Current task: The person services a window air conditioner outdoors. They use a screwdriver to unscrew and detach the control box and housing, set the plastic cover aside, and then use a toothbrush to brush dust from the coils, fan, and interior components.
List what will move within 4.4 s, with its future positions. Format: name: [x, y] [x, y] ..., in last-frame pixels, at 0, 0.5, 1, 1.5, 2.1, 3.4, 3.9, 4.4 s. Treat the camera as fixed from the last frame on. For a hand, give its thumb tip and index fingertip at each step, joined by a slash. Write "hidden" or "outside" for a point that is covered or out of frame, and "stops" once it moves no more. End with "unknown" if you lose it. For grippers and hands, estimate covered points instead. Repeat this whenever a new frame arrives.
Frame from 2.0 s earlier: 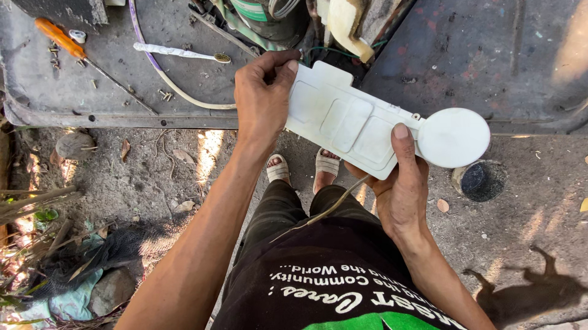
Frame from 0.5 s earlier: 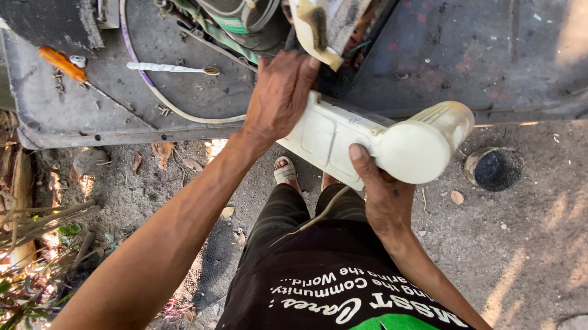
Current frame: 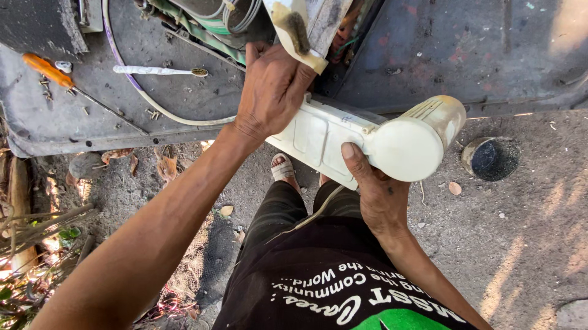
white and gray control box with cylinder: [347, 140] [344, 141] [350, 117] [333, 107] [322, 94] [308, 108] [316, 124] [304, 150]
left hand: [315, 64]/[310, 73] [272, 47]/[279, 49] [261, 41]/[267, 73] [251, 103]/[243, 83] [260, 93]/[262, 96] [261, 105]/[294, 109] [296, 134]/[322, 120] [236, 113]/[216, 94]
right hand: [346, 151]/[356, 137] [359, 151]/[368, 129] [380, 138]/[389, 106] [394, 109]/[366, 98] [381, 103]/[361, 83] [328, 120]/[330, 101] [320, 140]/[324, 115] [298, 190]/[317, 149]

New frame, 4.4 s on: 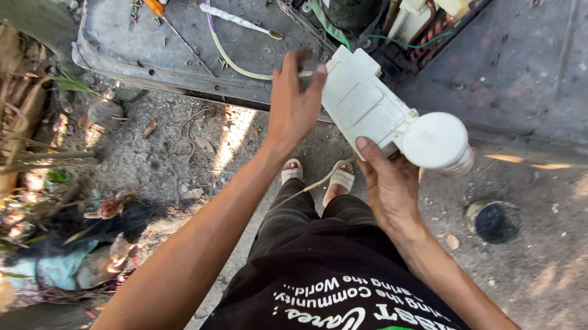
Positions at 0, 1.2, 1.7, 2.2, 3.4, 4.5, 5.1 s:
white and gray control box with cylinder: [379, 115] [377, 117] [373, 120] [377, 111] [417, 92] [406, 97] [324, 86]
left hand: [325, 66]/[308, 48] [351, 42]/[357, 42] [343, 54]/[350, 51] [339, 55]/[350, 46] [370, 52]/[360, 55] [378, 37]/[350, 39] [367, 77]/[360, 70]
right hand: [364, 147]/[386, 121] [345, 135]/[354, 121] [344, 141]/[360, 118] [348, 136]/[357, 118] [432, 123]/[422, 100] [410, 123]/[397, 109] [340, 143]/[340, 98]

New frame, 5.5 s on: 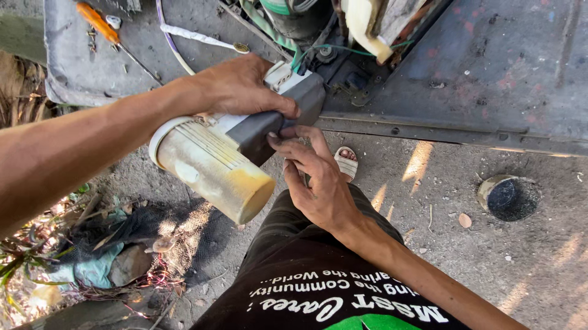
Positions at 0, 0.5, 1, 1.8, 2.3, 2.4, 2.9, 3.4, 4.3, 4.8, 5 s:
white and gray control box with cylinder: [248, 126] [254, 134] [238, 119] [229, 110] [227, 103] [227, 103] [227, 104] [233, 108] stops
left hand: [292, 115]/[268, 98] [299, 109]/[284, 77] [282, 104]/[270, 66] [275, 94]/[259, 57] [276, 89]/[271, 38] [276, 89]/[272, 46] [273, 95]/[272, 57] [295, 99]/[262, 72] [280, 55]/[273, 53] [282, 98]/[253, 47] [267, 135]/[247, 60]
right hand: [287, 165]/[272, 145] [300, 123]/[320, 76] [302, 81]/[292, 21] [297, 87]/[294, 35] [295, 80]/[295, 36] [293, 80]/[291, 35] [292, 86]/[282, 27] [294, 85]/[280, 28] [291, 91]/[275, 37] [288, 90]/[277, 27] [297, 93]/[287, 26]

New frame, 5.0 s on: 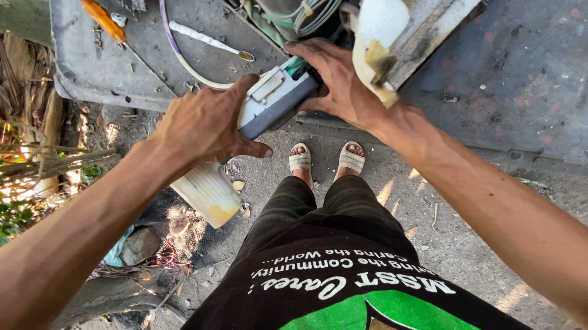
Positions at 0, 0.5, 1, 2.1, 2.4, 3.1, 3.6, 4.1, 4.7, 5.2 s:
white and gray control box with cylinder: [241, 128] [237, 127] [235, 148] [257, 145] [253, 130] [263, 109] [295, 101] [324, 130] [267, 215] [236, 167]
left hand: [269, 160]/[252, 80] [213, 215]/[191, 144] [220, 189]/[195, 162] [274, 183]/[210, 132] [271, 174]/[247, 115] [281, 158]/[243, 108] [290, 187]/[249, 57] [295, 175]/[287, 130] [227, 215]/[238, 174] [219, 203]/[224, 165]
right hand: [301, 112]/[293, 47] [303, 108]/[291, 52] [311, 118]/[318, 63] [295, 190]/[327, 119] [282, 215]/[308, 147] [324, 186]/[341, 138] [353, 150]/[357, 112] [361, 150]/[369, 116] [437, 306]/[417, 274] [339, 169]/[337, 161]

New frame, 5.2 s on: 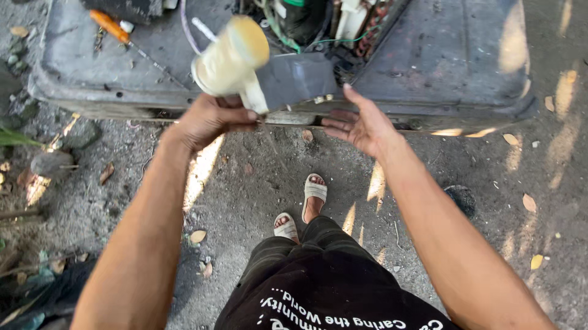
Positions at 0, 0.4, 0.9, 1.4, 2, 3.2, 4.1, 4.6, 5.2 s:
white and gray control box with cylinder: [268, 81] [281, 97] [253, 60] [255, 67] [263, 36] [249, 21] [240, 49] [240, 49] [232, 57]
left hand: [251, 117]/[253, 89] [255, 125]/[254, 114] [204, 62]/[211, 53] [227, 71]/[205, 58] [236, 30]/[199, 13] outside/[208, 14] [174, 46]/[170, 37] [122, 26]/[123, 31] [186, 25]/[193, 17]
right hand: [347, 87]/[337, 101] [331, 81]/[332, 85] [305, 82]/[300, 91] [301, 90]/[310, 89] [324, 56]/[324, 68] [286, 41]/[308, 53] [282, 105]/[294, 96] [291, 93]/[295, 96] [270, 83]/[284, 89]

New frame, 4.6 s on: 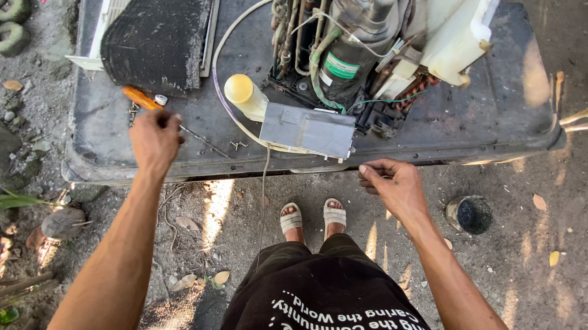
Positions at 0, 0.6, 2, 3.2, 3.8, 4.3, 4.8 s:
white and gray control box with cylinder: [296, 126] [290, 132] [303, 116] stops
white toothbrush: hidden hidden [442, 123] [413, 178] [447, 116] [445, 96] [458, 94]
left hand: [178, 115]/[177, 118] [229, 97]/[235, 88] [441, 134]/[428, 138] [417, 194]/[403, 194] [452, 129]/[438, 137] [449, 105]/[435, 110] [461, 106]/[447, 111]
right hand: [362, 170]/[361, 168] [343, 163]/[346, 160] [515, 152]/[494, 151] [412, 84]/[408, 85] [464, 96]/[454, 99] [513, 79]/[499, 82] [527, 74]/[509, 79]

